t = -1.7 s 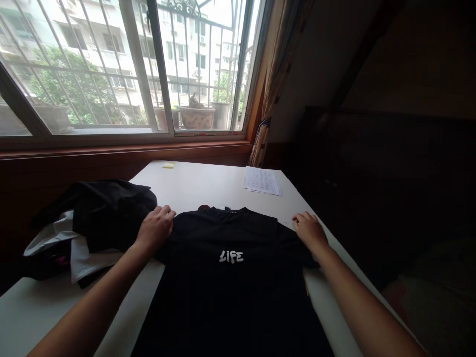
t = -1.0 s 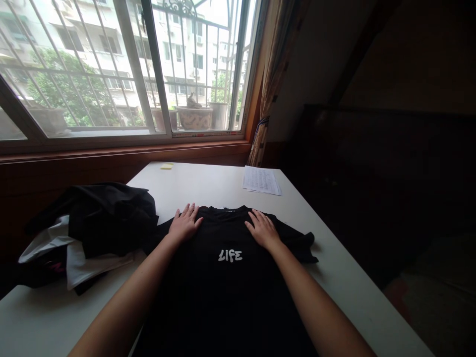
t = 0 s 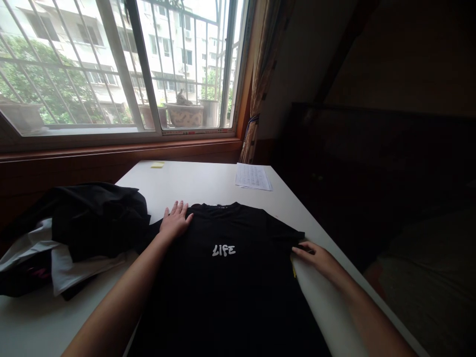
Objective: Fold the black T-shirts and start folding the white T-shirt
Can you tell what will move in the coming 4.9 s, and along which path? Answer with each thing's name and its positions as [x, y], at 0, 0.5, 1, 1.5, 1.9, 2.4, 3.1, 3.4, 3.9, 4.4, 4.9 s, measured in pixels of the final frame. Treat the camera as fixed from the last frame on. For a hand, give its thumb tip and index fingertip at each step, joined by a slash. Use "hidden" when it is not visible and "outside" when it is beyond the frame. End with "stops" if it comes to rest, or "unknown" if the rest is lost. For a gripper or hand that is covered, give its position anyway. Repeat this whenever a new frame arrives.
left hand: [193, 214]/[187, 204] [193, 214]/[189, 205] [174, 217]/[179, 210] [149, 268]/[149, 259] [165, 249]/[163, 245] [145, 238]/[144, 228] [165, 248]/[175, 235] [187, 244]/[187, 228] [180, 232]/[178, 219] [204, 221]/[211, 215] [211, 225]/[213, 221]
right hand: [295, 248]/[295, 248] [299, 241]/[298, 238] [304, 252]/[303, 250] [267, 258]/[262, 252] [242, 276]/[236, 258] [243, 276]/[236, 259] [244, 287]/[235, 264] [246, 286]/[237, 264] [264, 236]/[261, 225] [231, 226]/[228, 221] [235, 226]/[239, 223]

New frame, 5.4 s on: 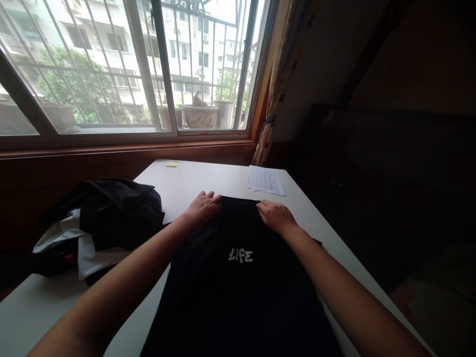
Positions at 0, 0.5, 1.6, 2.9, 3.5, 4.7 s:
left hand: [220, 211]/[216, 211] [221, 204]/[222, 202] [203, 207]/[206, 200] [191, 234]/[197, 225] [157, 258]/[165, 250] [191, 228]/[195, 223]
right hand: [258, 210]/[258, 209] [264, 201]/[261, 199] [276, 215]/[272, 210] [318, 242]/[322, 238] [321, 262]/[326, 249] [295, 233]/[287, 229]

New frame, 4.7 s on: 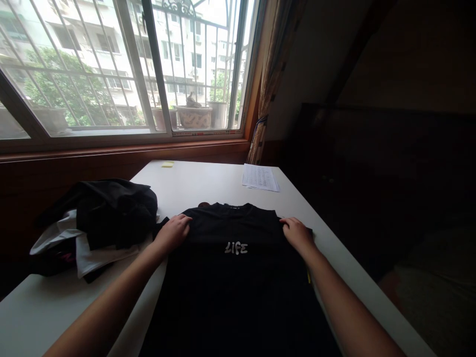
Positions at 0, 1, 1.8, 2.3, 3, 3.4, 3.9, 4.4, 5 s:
left hand: [188, 225]/[192, 220] [182, 225]/[182, 213] [224, 222]/[217, 208] [219, 221]/[215, 211] [217, 221]/[213, 208] [203, 219]/[198, 207] [190, 217]/[185, 207] [185, 216]/[182, 207] [185, 216]/[181, 207]
right hand: [287, 225]/[280, 222] [297, 234]/[297, 227] [245, 219]/[248, 210] [246, 220]/[246, 212] [248, 220]/[253, 209] [254, 220]/[259, 210] [283, 221]/[286, 214] [298, 225]/[302, 218] [306, 230]/[311, 223]

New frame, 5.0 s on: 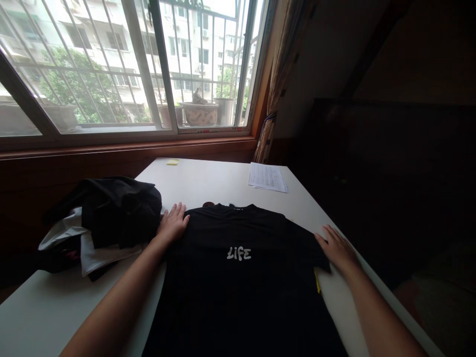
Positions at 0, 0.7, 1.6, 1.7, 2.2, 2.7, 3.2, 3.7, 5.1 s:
left hand: [189, 216]/[185, 206] [242, 258]/[246, 240] [248, 269]/[254, 248] unknown
right hand: [317, 235]/[322, 227] [321, 241]/[327, 242] [321, 225]/[327, 218] [317, 222]/[322, 213] [276, 233]/[268, 218] [304, 271]/[298, 254] [314, 269]/[307, 265] [315, 270]/[309, 264] [306, 272]/[301, 269]

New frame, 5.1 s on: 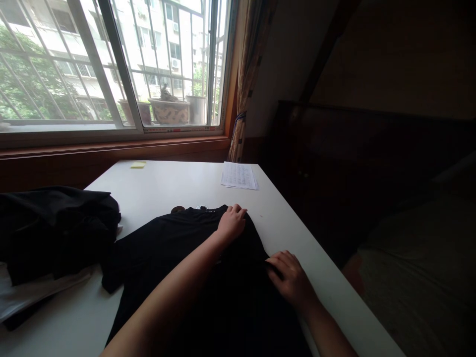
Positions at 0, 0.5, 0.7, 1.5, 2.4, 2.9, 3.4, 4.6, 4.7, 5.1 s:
left hand: [245, 220]/[248, 211] [254, 236]/[255, 220] [246, 225]/[246, 213] [258, 237]/[257, 222] [267, 250]/[266, 234] [256, 230]/[254, 215] [285, 310]/[282, 269] [186, 269]/[192, 243] [187, 265]/[192, 241] [176, 257]/[182, 236]
right hand: [270, 267]/[265, 265] [271, 262]/[270, 263] [272, 261]/[276, 268] [270, 259]/[276, 267] [276, 257]/[275, 266] [279, 261]/[280, 276] [296, 249]/[287, 257] [214, 240]/[219, 223] [214, 238]/[219, 221] [223, 230]/[226, 216]

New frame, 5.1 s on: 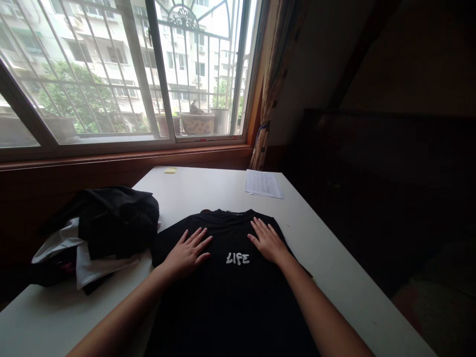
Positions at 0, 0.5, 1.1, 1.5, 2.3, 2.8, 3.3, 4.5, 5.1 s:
left hand: [208, 255]/[212, 237] [164, 239]/[166, 227] [161, 236]/[165, 226] [159, 229]/[164, 223] [158, 235]/[155, 219] [188, 275]/[204, 260] [173, 278]/[182, 263] [171, 278]/[176, 276] [172, 281]/[175, 280]
right hand: [250, 235]/[251, 222] [252, 236]/[254, 223] [226, 252]/[220, 239] [168, 317]/[160, 288] [193, 273]/[186, 273] [214, 234]/[213, 231] [210, 243]/[214, 229] [201, 219]/[200, 210] [193, 221]/[196, 210]

